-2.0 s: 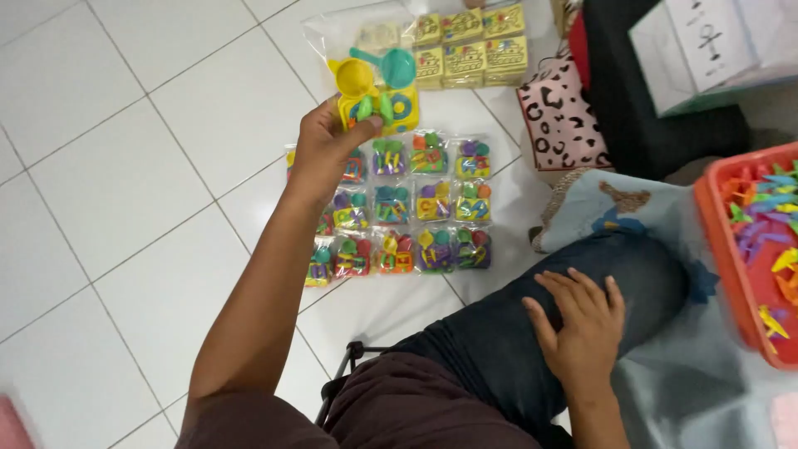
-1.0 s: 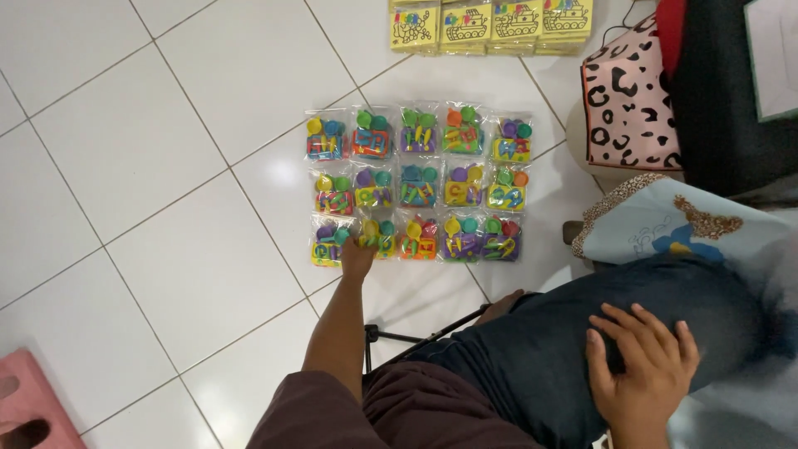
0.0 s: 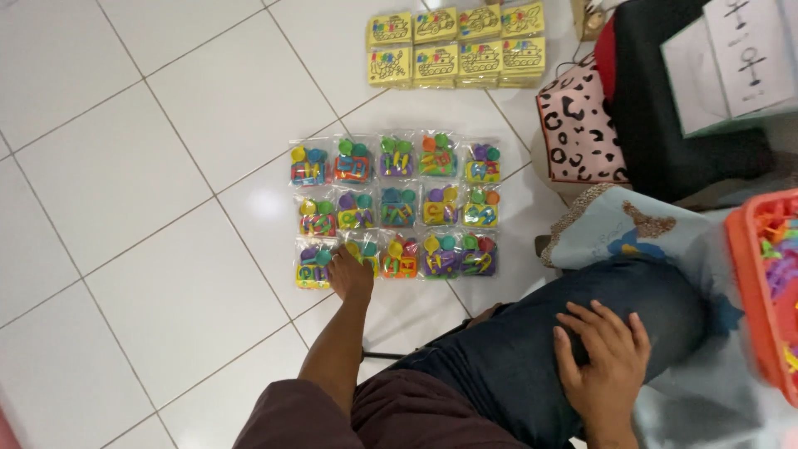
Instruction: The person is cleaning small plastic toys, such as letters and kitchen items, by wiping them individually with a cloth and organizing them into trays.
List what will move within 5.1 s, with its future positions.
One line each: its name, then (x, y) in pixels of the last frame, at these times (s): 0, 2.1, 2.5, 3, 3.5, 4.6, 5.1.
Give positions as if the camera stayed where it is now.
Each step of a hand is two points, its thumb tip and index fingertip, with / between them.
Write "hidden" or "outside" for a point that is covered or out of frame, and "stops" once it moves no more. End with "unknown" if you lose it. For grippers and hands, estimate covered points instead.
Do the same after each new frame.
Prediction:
left hand: (364, 262)/(344, 250) outside outside outside outside outside outside
right hand: (561, 331)/(561, 322) outside outside outside outside outside outside

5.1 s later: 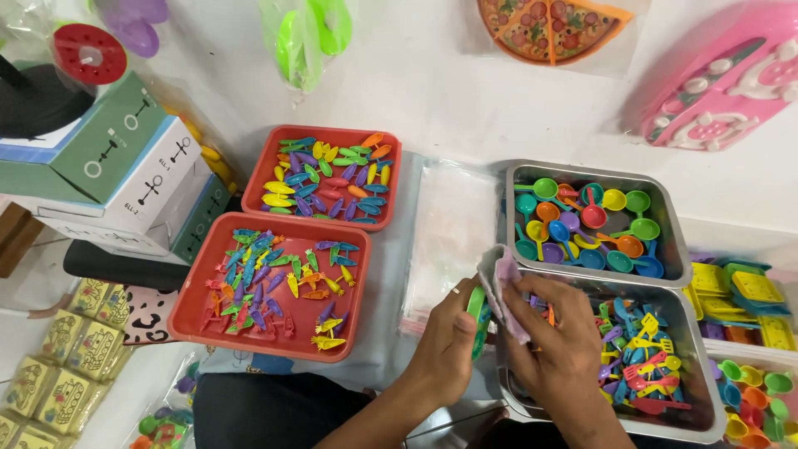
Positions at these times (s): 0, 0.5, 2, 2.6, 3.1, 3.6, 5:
green toy stove: (478, 319) (474, 307) (430, 287) (452, 305) (455, 298) (471, 317) (442, 278)
purple cloth: (505, 293) (506, 306) (462, 334) (482, 332) (479, 323) (498, 311) (458, 332)
left hand: (466, 312)/(500, 270) (472, 296)/(500, 275) (387, 277)/(432, 234) (426, 303)/(475, 260) (433, 286)/(478, 253) (464, 298)/(495, 267) (408, 258)/(453, 248)
right hand: (506, 327)/(502, 290) (508, 331)/(498, 299) (467, 374)/(446, 338) (480, 361)/(468, 326) (486, 353)/(471, 316) (499, 341)/(494, 300) (472, 371)/(448, 326)

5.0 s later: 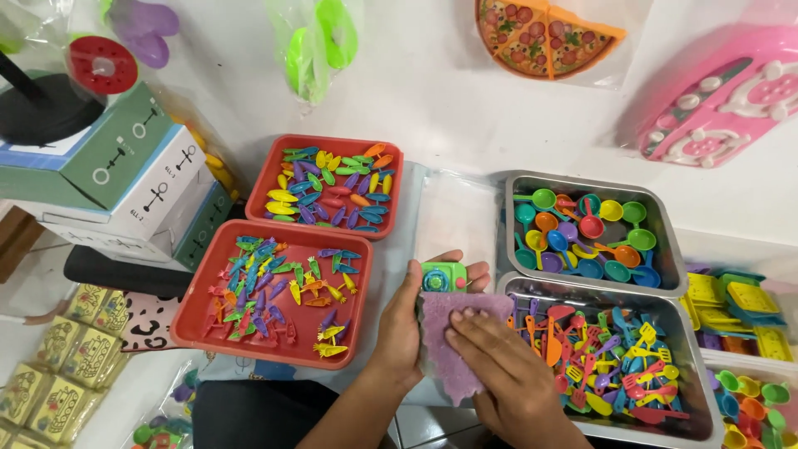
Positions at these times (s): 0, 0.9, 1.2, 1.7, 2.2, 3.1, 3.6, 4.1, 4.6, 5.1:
green toy stove: (443, 284) (413, 289) (434, 304) (472, 332) (481, 325) (456, 294) (472, 280) (473, 282) (476, 313) (481, 312)
purple cloth: (459, 339) (441, 350) (477, 322) (507, 311) (532, 331) (535, 294) (480, 327) (483, 324) (497, 317) (527, 299)
left hand: (409, 265)/(453, 255) (362, 292)/(414, 249) (445, 343)/(476, 272) (500, 376)/(472, 247) (487, 318)/(479, 285) (431, 274)/(466, 247) (447, 286)/(490, 257) (454, 290)/(489, 257) (454, 291)/(492, 261) (461, 292)/(492, 263)
right hand: (474, 376)/(449, 332) (449, 390)/(436, 357) (473, 362)/(469, 327) (494, 337)/(495, 288) (528, 335)/(532, 302) (534, 326)/(533, 291) (484, 362)/(469, 324) (486, 350)/(474, 314) (505, 342)/(489, 297) (519, 314)/(513, 287)

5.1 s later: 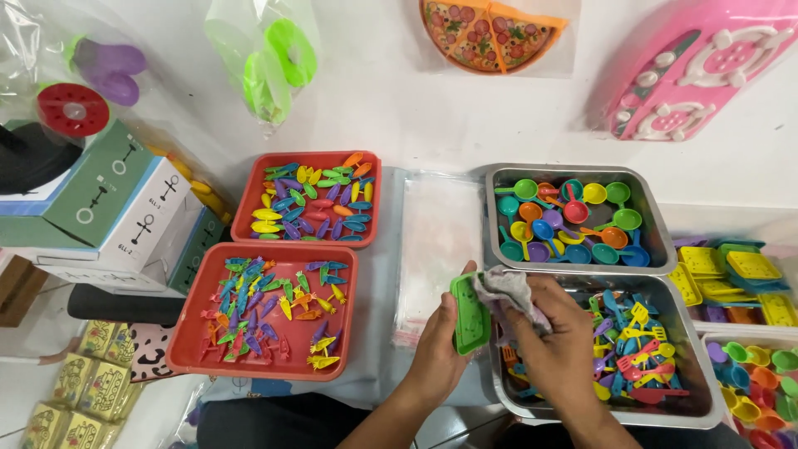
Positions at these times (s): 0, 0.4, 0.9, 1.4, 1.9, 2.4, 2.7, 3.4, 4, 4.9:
green toy stove: (469, 313) (469, 314) (455, 308) (458, 314) (452, 293) (453, 294) (442, 295) (434, 296) (439, 289) (443, 295)
purple cloth: (512, 297) (487, 320) (515, 297) (483, 313) (471, 325) (470, 332) (482, 318) (476, 334) (462, 332) (469, 323)
left hand: (446, 294)/(478, 264) (459, 299)/(485, 271) (430, 286)/(468, 265) (450, 294)/(479, 278) (430, 285)/(471, 274) (432, 286)/(470, 272) (416, 276)/(461, 268) (401, 289)/(439, 251) (411, 297)/(447, 253) (422, 288)/(462, 259)
right hand: (506, 312)/(498, 286) (485, 341)/(477, 317) (515, 308)/(516, 282) (497, 340)/(480, 293) (485, 347)/(467, 307) (491, 356)/(464, 317) (486, 337)/(471, 306) (469, 349)/(457, 322) (476, 358)/(453, 318) (489, 354)/(459, 311)

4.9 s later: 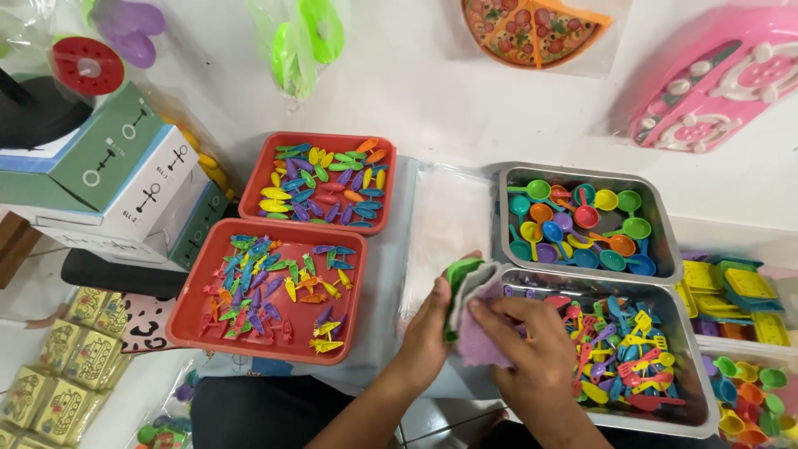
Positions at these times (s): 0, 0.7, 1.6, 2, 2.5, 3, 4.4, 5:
green toy stove: (456, 289) (471, 280) (478, 303) (469, 304) (487, 288) hidden (431, 312) hidden
purple cloth: (480, 319) (477, 322) (494, 321) (517, 301) (513, 330) (487, 320) (465, 316) (481, 323)
left hand: (437, 281)/(477, 254) (448, 287)/(492, 272) (465, 290)/(493, 262) (452, 280)/(485, 259) (482, 304)/(498, 259) (464, 300)/(495, 308) (440, 281)/(462, 261) (411, 292)/(482, 262)
right hand: (498, 352)/(472, 306) (477, 359)/(467, 320) (495, 335)/(487, 293) (516, 319)/(518, 286) (514, 314)/(507, 291) (500, 347)/(485, 318) (471, 353)/(465, 327) (462, 365)/(448, 320)

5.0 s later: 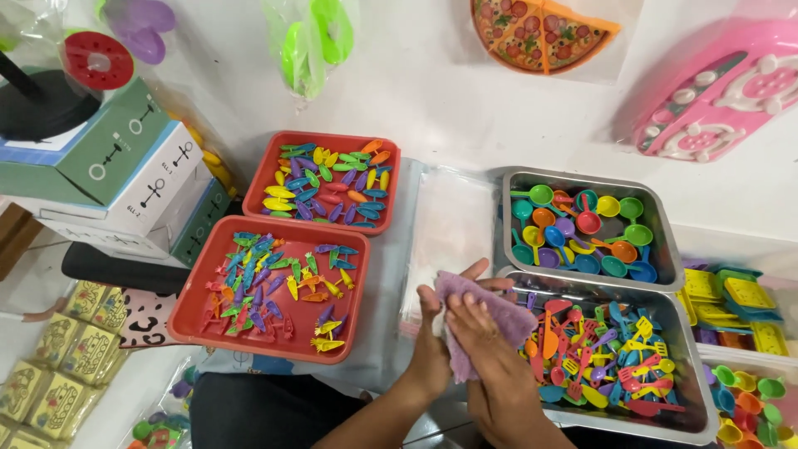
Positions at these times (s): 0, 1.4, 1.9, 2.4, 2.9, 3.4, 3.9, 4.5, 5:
green toy stove: hidden (425, 309) (403, 288) (413, 299) (439, 286) (471, 286) hidden hidden (482, 298)
purple cloth: (481, 321) (453, 318) (424, 338) (438, 320) (537, 298) (541, 334) (534, 331) (555, 336) (542, 336)
left hand: (413, 288)/(483, 260) (388, 262)/(446, 244) (360, 258)/(415, 241) (376, 280)/(432, 247) (446, 264)/(434, 236) (527, 315)/(540, 289) (518, 306)/(526, 289) (544, 333)/(547, 320) (549, 337)/(552, 319)
right hand: (462, 362)/(450, 317) (467, 357)/(446, 304) (436, 378)/(414, 335) (452, 367)/(427, 318) (557, 287)/(540, 274) (571, 297)/(548, 302) (609, 295)/(633, 313) (562, 311)/(554, 302) (547, 327)/(538, 320)

